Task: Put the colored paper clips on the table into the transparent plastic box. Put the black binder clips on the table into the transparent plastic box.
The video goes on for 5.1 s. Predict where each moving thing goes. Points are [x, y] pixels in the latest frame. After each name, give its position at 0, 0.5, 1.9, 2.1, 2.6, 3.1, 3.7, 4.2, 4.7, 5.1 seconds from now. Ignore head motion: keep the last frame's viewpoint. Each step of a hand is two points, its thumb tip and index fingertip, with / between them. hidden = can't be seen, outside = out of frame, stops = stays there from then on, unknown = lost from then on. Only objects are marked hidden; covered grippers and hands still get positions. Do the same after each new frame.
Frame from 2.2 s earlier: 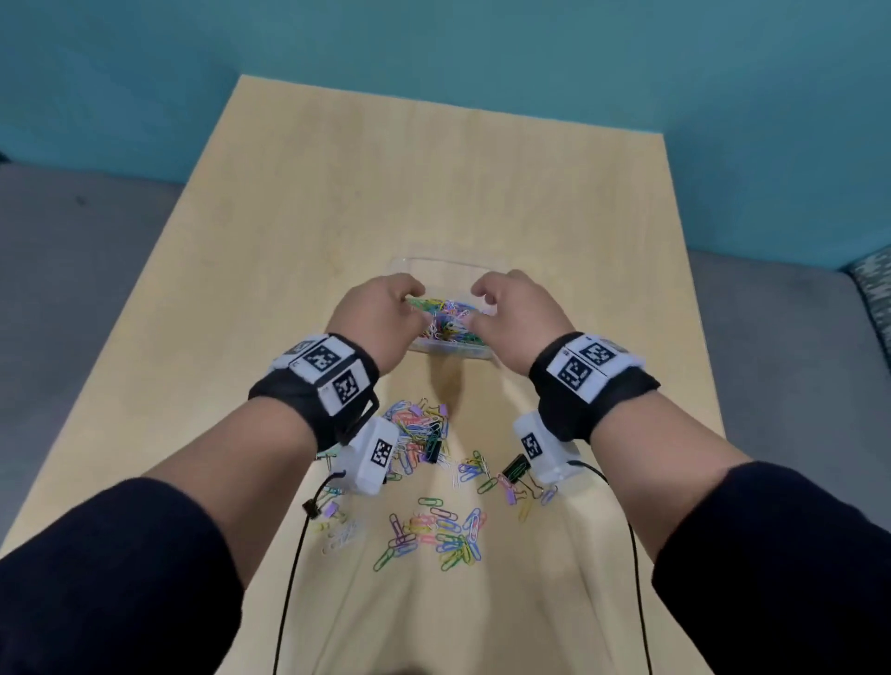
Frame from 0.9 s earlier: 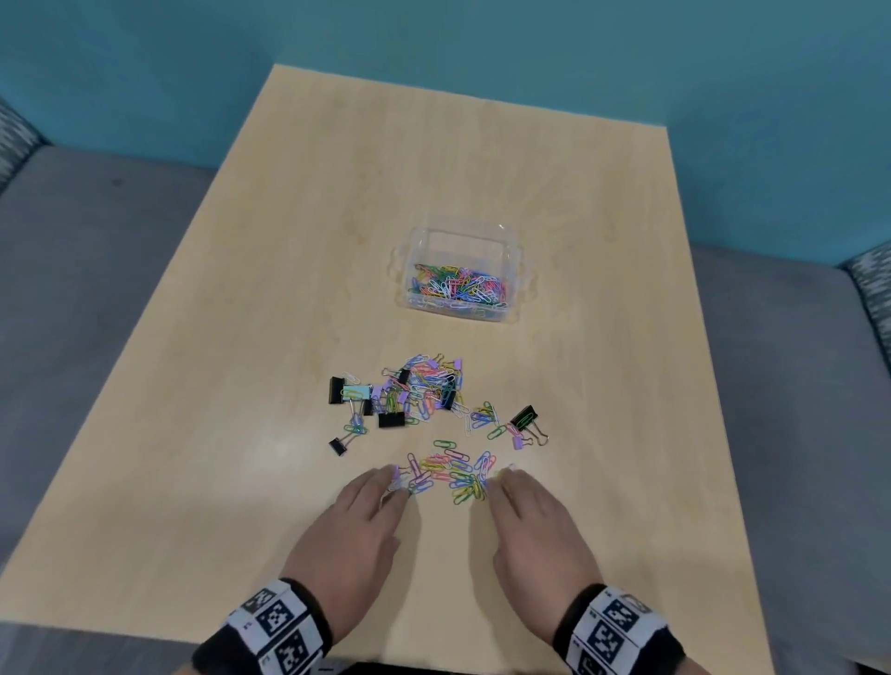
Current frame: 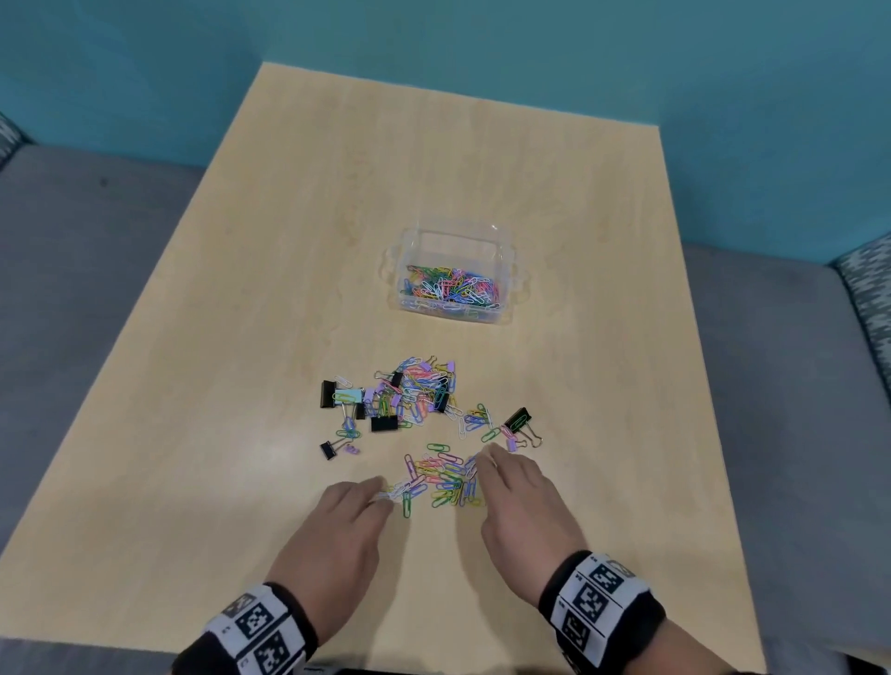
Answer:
bunch of colored paper clips: [440, 477] [447, 476] [454, 474] [456, 475] [464, 477] [454, 475] [444, 462] [447, 454] [456, 281] hidden
medium black binder clip: [518, 420] [518, 420] [489, 458] [491, 448] [529, 419] stops
small purple binder clip: [512, 445] hidden [507, 483] stops
left hand: [363, 540]/[386, 514] [399, 513]/[418, 480] [404, 502]/[418, 479] [399, 505]/[419, 478] [417, 501]/[440, 461] [425, 489]/[443, 458] [420, 468]/[427, 464] [431, 459]/[419, 465] [433, 292]/[425, 296] [411, 298]/[410, 292]
right hand: [503, 527]/[480, 471] [484, 507]/[478, 445] [520, 467]/[517, 463] [524, 460]/[516, 461] [541, 475]/[517, 457] [483, 500]/[465, 461] [478, 474]/[458, 461] [471, 477]/[475, 463] [478, 305]/[490, 306] [476, 309]/[475, 304]

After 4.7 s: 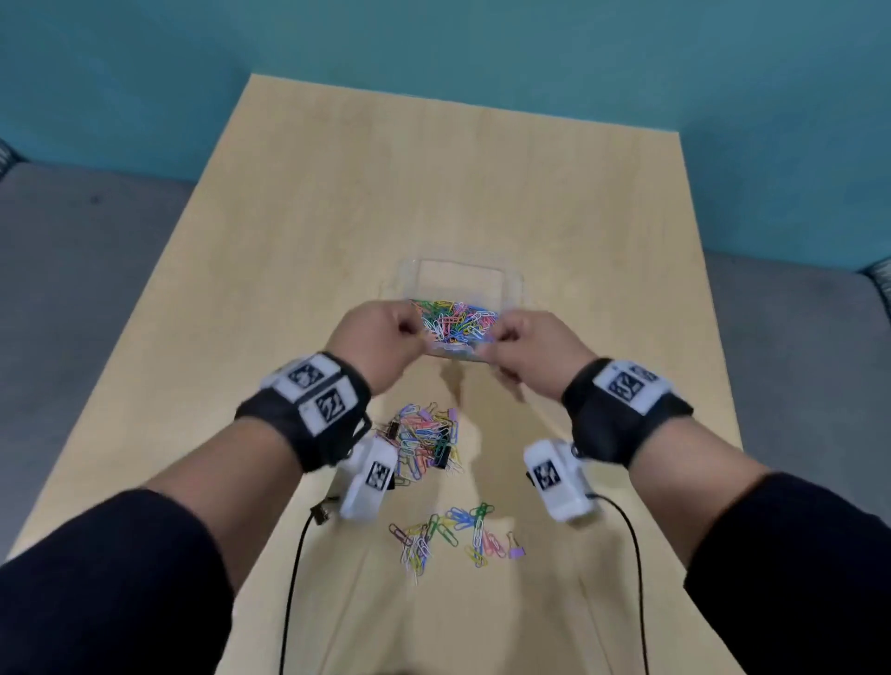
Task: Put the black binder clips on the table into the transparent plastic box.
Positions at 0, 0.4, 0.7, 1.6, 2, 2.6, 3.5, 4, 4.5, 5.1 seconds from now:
black binder clip: [441, 455] [441, 455] [444, 455] [521, 440] hidden hidden hidden hidden [524, 443] [524, 443]
large black binder clip: [379, 483] [379, 483] [379, 483] [366, 489] [360, 492] hidden hidden hidden hidden hidden
large black binder clip: [318, 448] [318, 448] [318, 448] [318, 448] [318, 448] [318, 448] hidden hidden hidden [297, 493]
light blue binder clip: [339, 451] [339, 451] [339, 451] [339, 451] [339, 451] [339, 451] [328, 463] [321, 470] [303, 470] [240, 464]
small purple binder clip: [452, 416] [452, 416] [452, 416] [452, 416] [452, 416] [470, 418] [497, 421] stops
left hand: [430, 341]/[421, 345] [405, 348]/[405, 339] [372, 449]/[370, 455] [398, 473]/[379, 453] [377, 498]/[359, 502] [289, 476]/[281, 461] [310, 458]/[328, 447] [301, 478]/[324, 464] [329, 472]/[304, 482] [290, 562]/[313, 540]
right hand: [480, 353]/[494, 356] [478, 359]/[477, 351] [428, 471]/[449, 445] [525, 449]/[528, 445] [464, 455]/[462, 444] [469, 420]/[466, 410] [522, 460]/[510, 445] [502, 480]/[494, 465] [480, 516]/[470, 499] [372, 583]/[348, 533]

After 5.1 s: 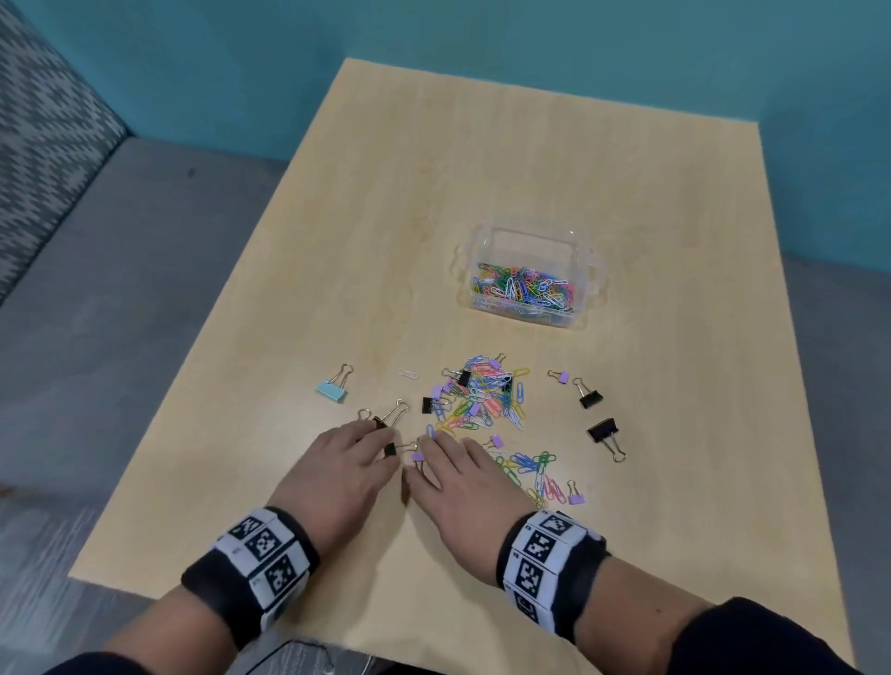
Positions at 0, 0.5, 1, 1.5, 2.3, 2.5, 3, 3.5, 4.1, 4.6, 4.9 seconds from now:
bunch of colored paper clips: [479, 395] [479, 395] [483, 390] [487, 391] [485, 385] [484, 377] [484, 411] [483, 390] [483, 437] [495, 450] [495, 450]
small black binder clip: [464, 377] [464, 377] [464, 377] [464, 377] [464, 377] [464, 377] [464, 377] [464, 377] [437, 361] [415, 349] [413, 351]
small purple binder clip: hidden hidden [437, 391] [437, 391] [444, 390] [446, 390] [432, 397] [417, 404] stops
left hand: [371, 479]/[389, 466] [391, 484]/[416, 460] [407, 448]/[411, 430] [402, 431]/[403, 420] [432, 412]/[433, 404] [438, 398]/[433, 392] [431, 395]/[425, 397] [396, 403]/[412, 389] [458, 392]/[459, 384] [417, 353]/[410, 341] [467, 370]/[471, 371]
right hand: [444, 505]/[421, 463] [493, 511]/[468, 465] [471, 480]/[451, 429] [485, 493]/[465, 448] [486, 446]/[481, 428] [489, 433]/[478, 415] [506, 415]/[505, 424] [478, 462]/[463, 430] [513, 428]/[509, 410] [516, 389]/[517, 383] [504, 385]/[508, 377]

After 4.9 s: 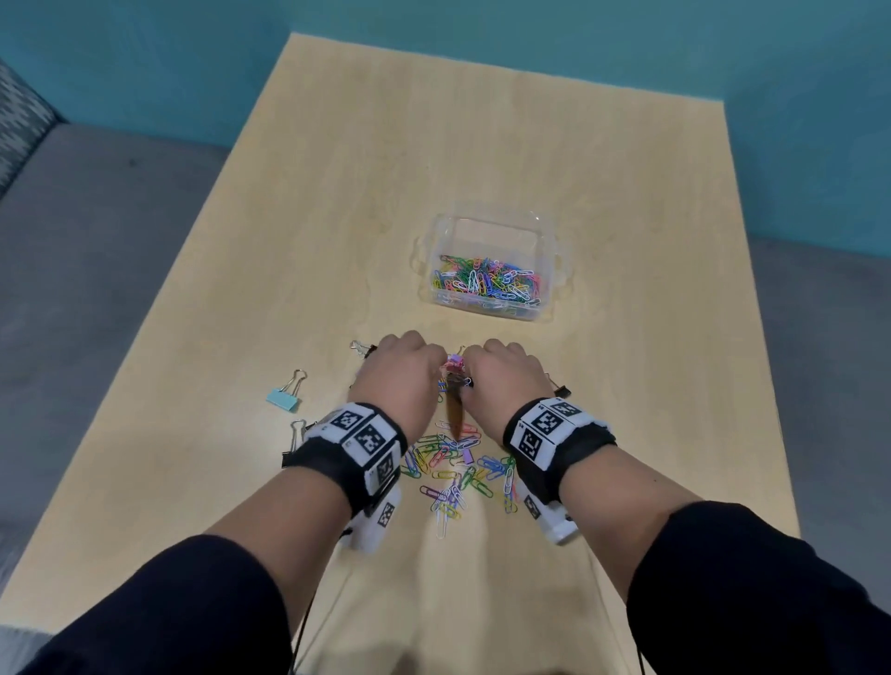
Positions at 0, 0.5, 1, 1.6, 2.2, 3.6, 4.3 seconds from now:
bunch of colored paper clips: [452, 465] [452, 465] [485, 454] [464, 456] [461, 464] [462, 462] [476, 457]
small black binder clip: [466, 380] [502, 371] [529, 357] [539, 362] stops
small purple binder clip: [455, 360] [460, 361] [458, 364] [455, 340] stops
left hand: [428, 372]/[433, 372] [436, 374]/[443, 370] [444, 422]/[453, 388] [438, 425]/[448, 402] [453, 388]/[478, 351] [420, 520]/[422, 499] [426, 510]/[455, 467]
right hand: [468, 385]/[472, 376] [493, 375]/[499, 365] [543, 358]/[536, 359] [491, 448]/[471, 419] [494, 432]/[481, 418] [537, 515]/[532, 499] [574, 495]/[566, 481]

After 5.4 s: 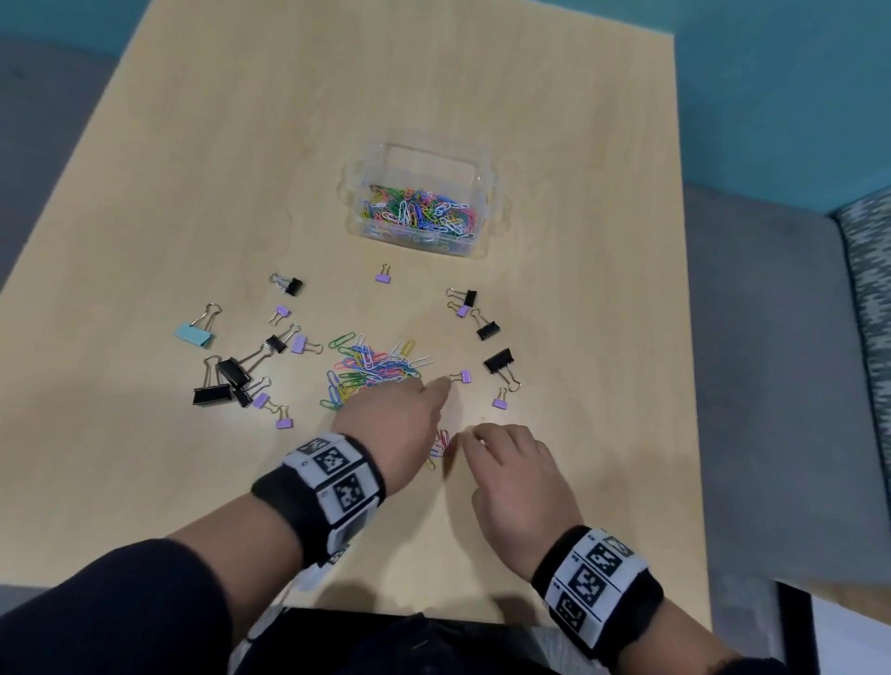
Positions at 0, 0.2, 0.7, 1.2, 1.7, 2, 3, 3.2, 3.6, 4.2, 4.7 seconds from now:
bunch of colored paper clips: [377, 377] [384, 394] [374, 391] [385, 391] [383, 399] [387, 390] [420, 186] hidden hidden hidden hidden
left hand: [432, 407]/[436, 388] [363, 451]/[363, 452] [363, 489]/[368, 482] [358, 401]/[368, 374] [360, 421]/[376, 384] [350, 423]/[362, 406] [401, 173]/[397, 171] [354, 199]/[359, 197] [365, 400]/[371, 364] [360, 404]/[373, 393] [370, 377]/[366, 382]
right hand: [493, 494]/[468, 450] [473, 502]/[450, 460] [417, 490]/[406, 478] [407, 404]/[394, 367] [399, 414]/[383, 384] [420, 407]/[395, 392] [450, 182]/[445, 187] [476, 231]/[458, 235] [419, 368]/[393, 334] [427, 402]/[401, 386] [412, 377]/[416, 384]

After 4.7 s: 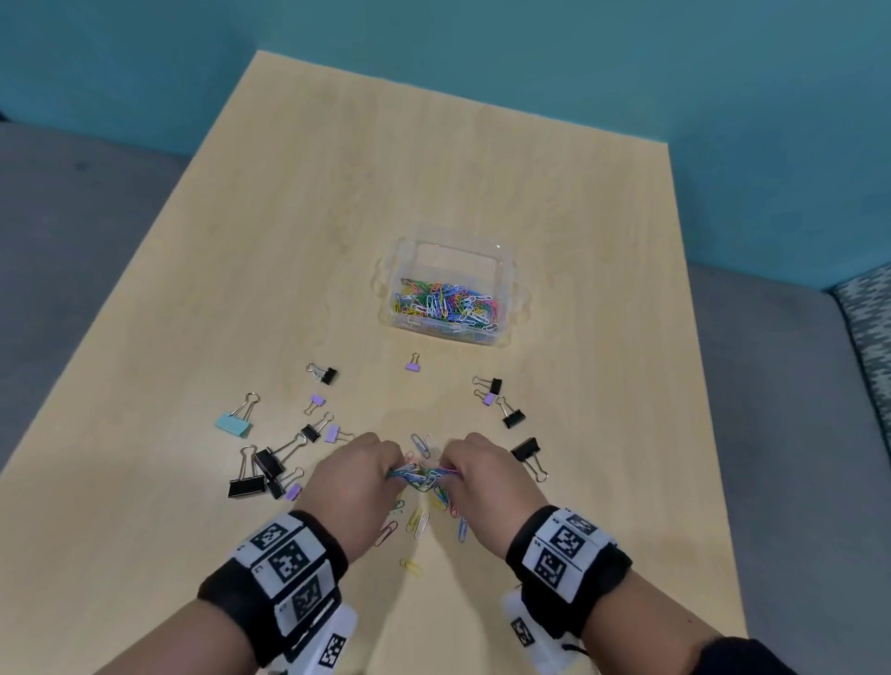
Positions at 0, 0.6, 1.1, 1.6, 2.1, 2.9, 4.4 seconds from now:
bunch of colored paper clips: [422, 476] [451, 295] hidden hidden hidden hidden hidden
bunch of colored paper clips: hidden hidden hidden hidden hidden [428, 506] [419, 490]
left hand: [403, 471]/[399, 476] [436, 283]/[434, 274] [380, 489]/[418, 454] [381, 570]/[388, 487] [403, 485]/[411, 471] [398, 468]/[404, 474] [399, 520]/[384, 444]
right hand: [443, 471]/[447, 478] [470, 288]/[476, 286] [465, 488]/[448, 474] [479, 569]/[460, 512] [445, 486]/[431, 475] [454, 479]/[446, 481] [428, 535]/[443, 460]

